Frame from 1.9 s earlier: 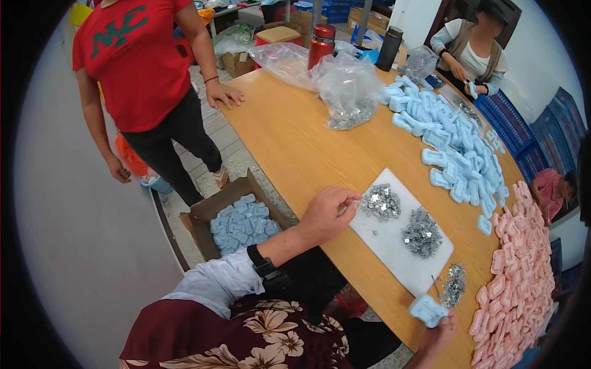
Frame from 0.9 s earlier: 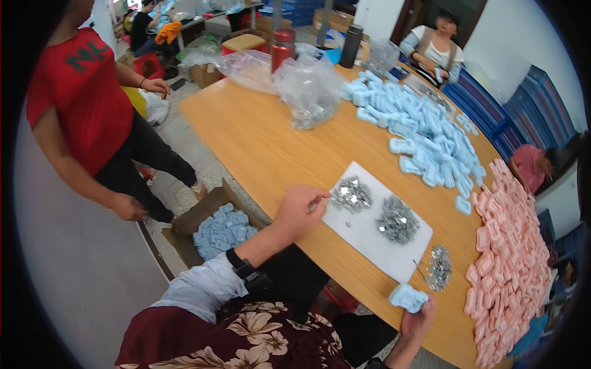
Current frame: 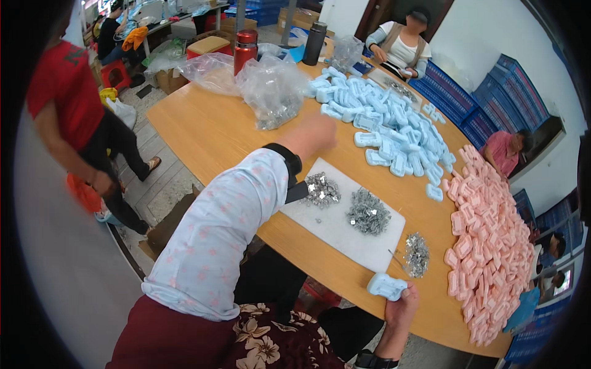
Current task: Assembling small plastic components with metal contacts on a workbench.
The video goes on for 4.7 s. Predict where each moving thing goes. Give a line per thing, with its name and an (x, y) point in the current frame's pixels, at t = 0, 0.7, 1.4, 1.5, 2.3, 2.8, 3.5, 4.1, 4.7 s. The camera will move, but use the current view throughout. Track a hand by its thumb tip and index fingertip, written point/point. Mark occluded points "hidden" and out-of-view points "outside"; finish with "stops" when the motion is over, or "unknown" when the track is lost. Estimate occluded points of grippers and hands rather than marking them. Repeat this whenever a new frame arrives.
light blue plastic battery housing: (387, 287) (379, 286) (372, 267) (370, 270) (348, 257) (350, 257) (322, 259) (320, 262) (312, 252)
left hand: (337, 142)/(334, 131) (380, 262)/(388, 253) (368, 263)/(373, 256) (367, 265)/(373, 255) (355, 234)/(370, 247) (353, 234)/(371, 247) (329, 236)/(346, 251) (326, 242)/(347, 252) (317, 229)/(336, 243)
right hand: (408, 290)/(404, 285) (397, 288)/(394, 282) (391, 275)/(384, 266) (388, 276)/(383, 267) (407, 255)/(408, 251) (403, 260)/(405, 258) (385, 253)/(388, 251) (389, 258)/(391, 259) (400, 244)/(404, 250)

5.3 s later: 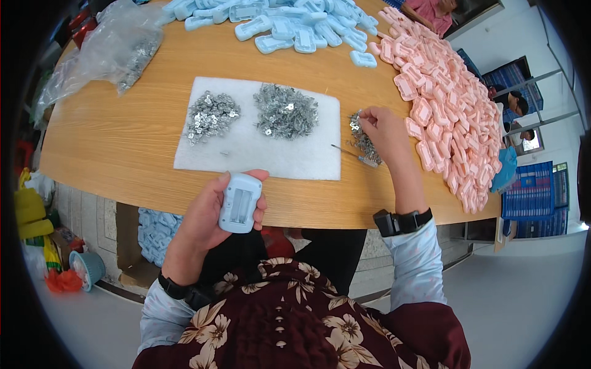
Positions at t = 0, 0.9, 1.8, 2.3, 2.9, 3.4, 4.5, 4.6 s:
light blue plastic battery housing: (240, 203) (238, 200) (251, 192) (254, 207) (203, 181) (200, 159) (151, 119) (152, 119)
left hand: (226, 173)/(264, 176) (224, 169)/(263, 171) (237, 162)/(274, 162) (242, 179)/(280, 182) (209, 176)/(215, 152) (212, 156)/(208, 134) (143, 111)/(153, 98) (145, 108)/(156, 96)
right hand: (363, 125)/(366, 121) (358, 128)/(356, 121) (325, 159)/(322, 154) (279, 151)/(277, 141) (236, 156)/(240, 155) (237, 143)/(245, 143) (184, 96)/(191, 96) (181, 102)/(188, 100)

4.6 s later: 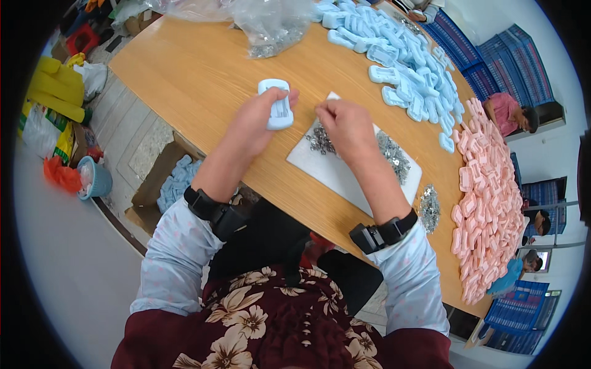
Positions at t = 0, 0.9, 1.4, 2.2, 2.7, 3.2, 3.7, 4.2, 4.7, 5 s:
light blue plastic battery housing: (277, 104) (275, 108) (270, 112) (274, 107) (273, 102) (263, 97) (256, 98) (263, 98) (258, 109) (245, 120)
left hand: (280, 92)/(288, 85) (280, 98)/(288, 90) (276, 103)/(285, 93) (278, 97)/(288, 87) (278, 92)/(289, 85) (269, 85)/(280, 79) (261, 87)/(272, 81) (253, 74)/(279, 78) (250, 79)/(271, 83) (233, 89)/(253, 95)
right hand: (321, 110)/(323, 111) (300, 132)/(302, 135) (295, 135)/(298, 134) (289, 150)/(292, 149) (282, 217)/(282, 202) (346, 236)/(348, 229) (386, 235)/(389, 233) (388, 242)/(391, 240) (387, 248)/(392, 244) (389, 252)/(390, 250)

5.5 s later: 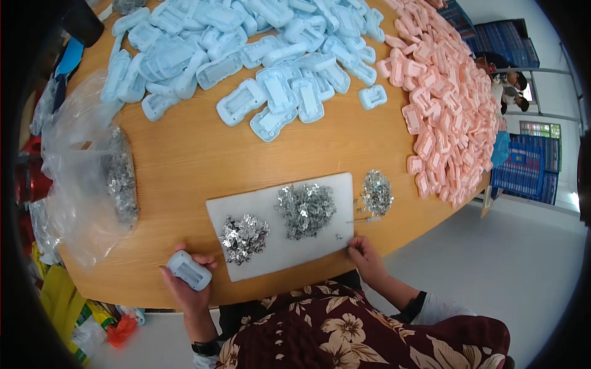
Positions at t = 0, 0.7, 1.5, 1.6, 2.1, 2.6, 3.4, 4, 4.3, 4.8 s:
light blue plastic battery housing: (189, 270) (194, 262) (186, 261) (189, 257) (186, 256) (188, 255) (189, 255) (186, 252) (183, 254) (195, 249)
left hand: (158, 266)/(181, 244) (174, 240)/(204, 232) (165, 239)/(193, 231) (166, 238)/(194, 230) (166, 236)/(193, 228) (166, 235)/(195, 228) (168, 236)/(192, 234) (169, 230)/(192, 230) (168, 233)/(190, 231) (178, 228)/(203, 226)
right hand: (349, 250)/(349, 245) (352, 245)/(352, 241) (336, 243)/(338, 239) (339, 243)/(340, 239) (336, 242)/(338, 238) (340, 244)/(342, 241) (309, 105)/(307, 80) (344, 161)/(348, 140) (315, 155)/(327, 128) (322, 155)/(322, 136)

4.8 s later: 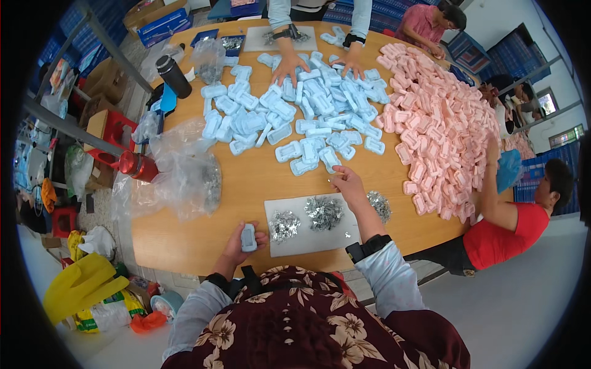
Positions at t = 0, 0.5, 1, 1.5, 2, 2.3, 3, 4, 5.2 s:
small metal battery contact: (331, 179) (341, 197) (335, 216) (322, 229) (294, 232) (296, 230) (370, 233) hidden hidden
left hand: (240, 222)/(256, 224) (240, 220)/(253, 221) (248, 223)/(263, 224) (247, 217)/(266, 220) (247, 227)/(262, 231) (246, 229)/(261, 234) (267, 232)/(272, 228) (248, 224)/(252, 219) (246, 224)/(251, 220)
right hand: (330, 179)/(332, 169) (343, 195)/(341, 190) (337, 219)/(338, 216) (328, 231)/(329, 227) (297, 232)/(298, 228) (300, 233)/(300, 230) (370, 235)/(370, 236) (353, 244)/(353, 245) (355, 244)/(354, 246)

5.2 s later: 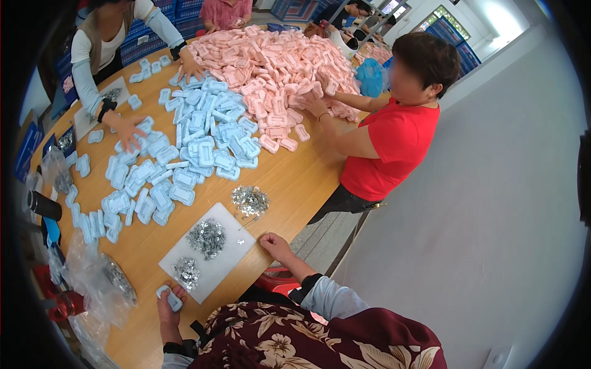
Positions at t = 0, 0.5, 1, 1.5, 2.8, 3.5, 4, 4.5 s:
light blue plastic battery housing: (170, 298) (169, 301) (178, 286) (176, 286) (188, 287) (189, 286) stops
small metal battery contact: hidden (250, 247) (192, 273) (186, 272) (176, 278) (180, 275) (183, 277) hidden
left hand: (167, 290)/(169, 283) (167, 291)/(168, 285) (181, 279)/(184, 264) (180, 278)/(178, 264) (167, 269)/(189, 270) (166, 269)/(189, 270) (169, 268)/(192, 267) (165, 269)/(189, 264)
right hand: (260, 241)/(261, 243) (252, 246)/(252, 247) (196, 270)/(194, 269) (192, 270)/(190, 269) (181, 276)/(182, 275) (187, 277)/(187, 274) (193, 279)/(190, 277) (192, 279)/(183, 270)

